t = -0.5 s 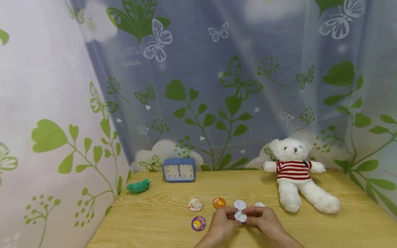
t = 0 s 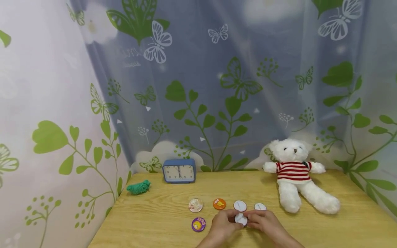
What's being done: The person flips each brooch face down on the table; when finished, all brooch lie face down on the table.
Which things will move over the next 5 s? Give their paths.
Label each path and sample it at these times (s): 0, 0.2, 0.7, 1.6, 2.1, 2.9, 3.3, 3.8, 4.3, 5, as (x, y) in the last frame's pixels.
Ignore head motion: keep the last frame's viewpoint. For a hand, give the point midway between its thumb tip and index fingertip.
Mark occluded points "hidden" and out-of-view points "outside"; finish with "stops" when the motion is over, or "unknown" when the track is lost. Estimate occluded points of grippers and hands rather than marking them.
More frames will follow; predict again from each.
left hand: (240, 213) (241, 213) (242, 215) (235, 210) (223, 205) (215, 207) (216, 209) (213, 209) (215, 213) (216, 215)
right hand: (244, 209) (244, 209) (245, 209) (239, 202) (231, 200) (224, 204) (224, 206) (225, 207) (224, 212) (224, 212)

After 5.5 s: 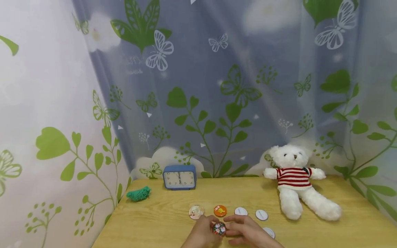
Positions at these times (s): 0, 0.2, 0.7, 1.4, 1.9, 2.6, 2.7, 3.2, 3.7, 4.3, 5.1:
red multicolored patterned brooch: (219, 229) (219, 227) (218, 225) (216, 222) (216, 220) (218, 224) (219, 224) (218, 224) (217, 225) (220, 227) (221, 228)
left hand: (220, 226) (220, 224) (218, 220) (216, 213) (214, 213) (217, 219) stops

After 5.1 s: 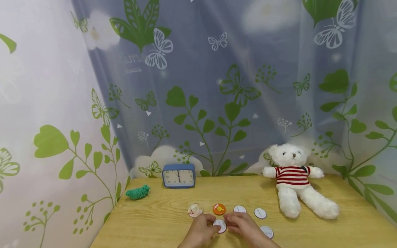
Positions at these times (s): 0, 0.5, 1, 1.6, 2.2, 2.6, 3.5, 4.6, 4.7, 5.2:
left hand: (218, 218) (215, 209) (214, 203) (216, 205) (216, 204) (216, 205) (220, 202) (215, 198) stops
right hand: (225, 211) (229, 201) (228, 198) (225, 199) stops

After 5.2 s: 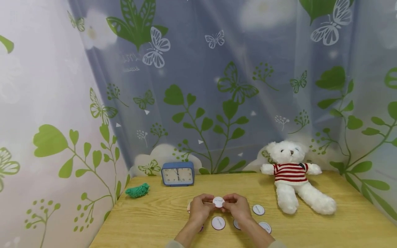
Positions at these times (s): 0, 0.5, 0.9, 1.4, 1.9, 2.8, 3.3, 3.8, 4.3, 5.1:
left hand: (214, 198) (213, 200) (213, 199) (213, 200) (213, 201) (209, 195) (194, 192) (185, 195) (186, 198) (190, 200)
right hand: (222, 198) (223, 199) (223, 197) (222, 198) (222, 197) (221, 195) (213, 195) (208, 196) (205, 197) (202, 200)

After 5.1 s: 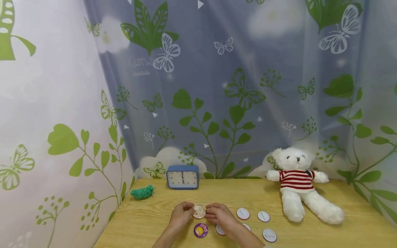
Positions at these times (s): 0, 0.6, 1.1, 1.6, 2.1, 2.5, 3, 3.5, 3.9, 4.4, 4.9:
cream brooch with silver back: (198, 211) (198, 212) (198, 210) (200, 208) (199, 206) (199, 203) (199, 205) (199, 206) (199, 206) (197, 209) (197, 210)

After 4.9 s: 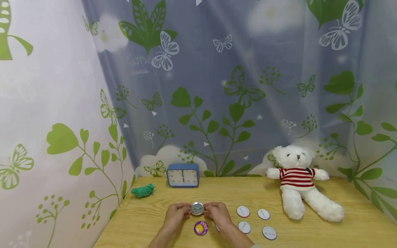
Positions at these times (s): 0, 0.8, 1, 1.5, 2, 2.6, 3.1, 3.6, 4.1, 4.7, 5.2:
left hand: (191, 202) (190, 202) (190, 203) (189, 203) (188, 209) (192, 216) (194, 220) (195, 223) (198, 223) (199, 220) (195, 217)
right hand: (205, 202) (204, 204) (205, 205) (207, 204) (211, 205) (209, 216) (207, 218) (205, 218) (204, 217) stops

